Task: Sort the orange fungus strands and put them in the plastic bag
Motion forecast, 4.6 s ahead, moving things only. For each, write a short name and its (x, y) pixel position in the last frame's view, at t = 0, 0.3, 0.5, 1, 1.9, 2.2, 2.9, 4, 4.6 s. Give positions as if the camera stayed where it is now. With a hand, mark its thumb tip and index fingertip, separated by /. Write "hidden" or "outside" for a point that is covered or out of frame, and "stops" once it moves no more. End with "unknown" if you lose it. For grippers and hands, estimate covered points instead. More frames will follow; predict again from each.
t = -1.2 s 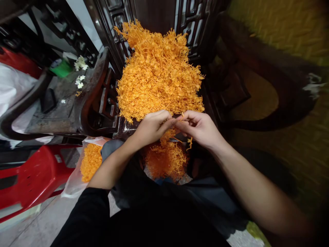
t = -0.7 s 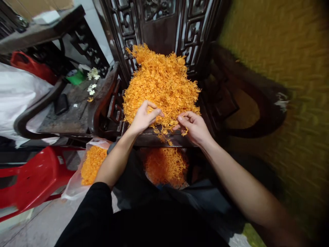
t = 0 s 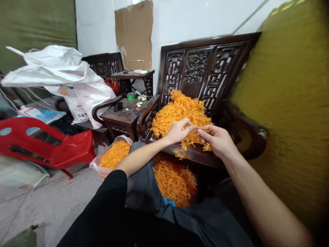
branched orange fungus strand: (198, 136) (231, 105) (221, 101) (207, 101) (207, 107) (199, 113) (195, 122) (248, 100) hidden
left hand: (193, 120)/(187, 125) (186, 82)/(182, 81) (199, 95)/(197, 95) (209, 97)/(201, 108) (191, 103)/(191, 105) (193, 107)/(188, 116) (196, 119)/(192, 122) (192, 116)/(189, 116) (193, 116)/(191, 117)
right hand: (196, 132)/(199, 132) (224, 93)/(226, 94) (212, 91)/(215, 94) (202, 101)/(206, 100) (208, 105)/(212, 101) (201, 110)/(204, 105) (196, 119)/(194, 120) (261, 97)/(268, 97) unknown

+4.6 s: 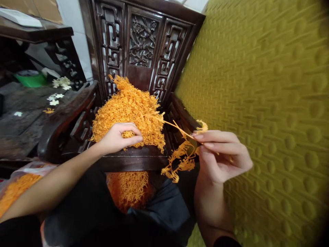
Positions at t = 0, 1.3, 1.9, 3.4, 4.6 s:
branched orange fungus strand: hidden (165, 120) (146, 148) (154, 149) (151, 151)
left hand: (142, 139)/(140, 140) (143, 131)/(139, 130) (147, 131)/(145, 133) (135, 121)/(130, 118) (137, 124)/(133, 127)

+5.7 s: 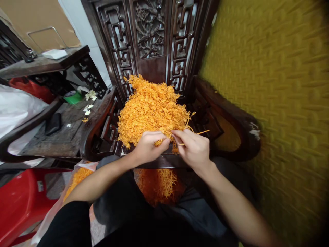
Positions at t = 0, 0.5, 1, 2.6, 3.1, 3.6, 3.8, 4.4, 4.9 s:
branched orange fungus strand: (177, 135) (181, 152) (186, 150) hidden hidden (196, 164) (194, 155) (178, 143) (174, 149)
left hand: (170, 138)/(164, 146) (159, 129)/(163, 122) (175, 138)/(169, 145) (105, 176)/(96, 174) (90, 180)/(85, 180) (183, 170)/(175, 157) (195, 157)/(197, 151) (177, 144)/(170, 142) (173, 127)/(173, 130)
right hand: (175, 137)/(171, 133) (182, 126)/(182, 129) (188, 122)/(190, 126) unknown

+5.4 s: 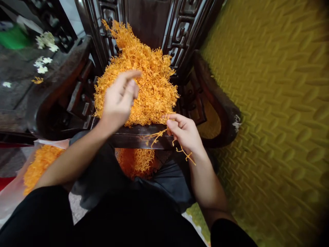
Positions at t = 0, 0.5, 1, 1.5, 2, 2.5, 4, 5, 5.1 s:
branched orange fungus strand: (167, 135) (165, 131) (178, 122) (170, 137) (164, 130) (163, 131) (164, 139) hidden hidden
left hand: (133, 80)/(139, 82) (164, 125)/(152, 129) (158, 142)/(147, 148) (151, 109)/(155, 115) (165, 131)/(160, 106) (158, 127)/(154, 126) (66, 70)/(84, 91) (57, 157)/(54, 154) (59, 159)/(50, 156)
right hand: (165, 122)/(161, 121) (169, 117)/(160, 116) (186, 110)/(184, 113) (168, 123)/(171, 119) (165, 126)/(168, 118) (164, 119)/(167, 124) (168, 137)/(170, 138) (138, 148)/(136, 144) (139, 143)/(137, 138)

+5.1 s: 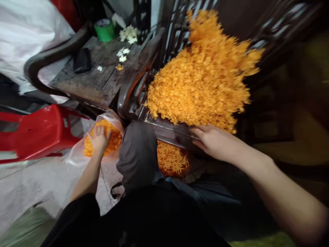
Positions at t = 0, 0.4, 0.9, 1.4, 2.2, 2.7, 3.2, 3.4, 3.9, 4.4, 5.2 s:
branched orange fungus strand: hidden hidden (216, 82) (251, 69) outside outside hidden hidden (294, 78) (243, 107) (246, 129)
left hand: (111, 132)/(104, 128) (101, 128)/(98, 120) (204, 104)/(204, 103) (197, 109)/(208, 91) (198, 106)/(208, 90) (198, 106)/(207, 91) (216, 88)/(220, 70) (241, 83)/(244, 40) (250, 86)/(258, 72) (226, 126)/(230, 115) (263, 106)/(252, 83)
right hand: (194, 139)/(190, 133) (200, 97)/(200, 84) (228, 74)/(227, 71) (264, 63)/(271, 51) outside unknown

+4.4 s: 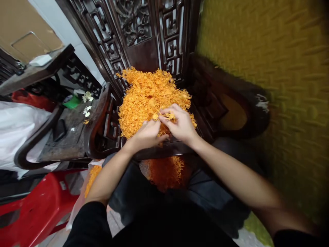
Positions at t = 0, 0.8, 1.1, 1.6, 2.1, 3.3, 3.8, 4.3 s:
branched orange fungus strand: (166, 118) (169, 134) (169, 136) (187, 120) (179, 138) (185, 121) (187, 143) (191, 143)
left hand: (168, 133)/(168, 124) (164, 118)/(157, 105) (165, 119)/(162, 126) (174, 135)/(171, 142) (153, 121)/(161, 119) (161, 127)/(170, 111) (166, 123)/(165, 120) (175, 163)/(174, 164)
right hand: (160, 118)/(159, 116) (163, 116)/(165, 115) (163, 114)/(163, 112) (181, 97)/(179, 100) (165, 115)/(160, 115) (181, 104)/(180, 109) (163, 125)/(163, 125) unknown

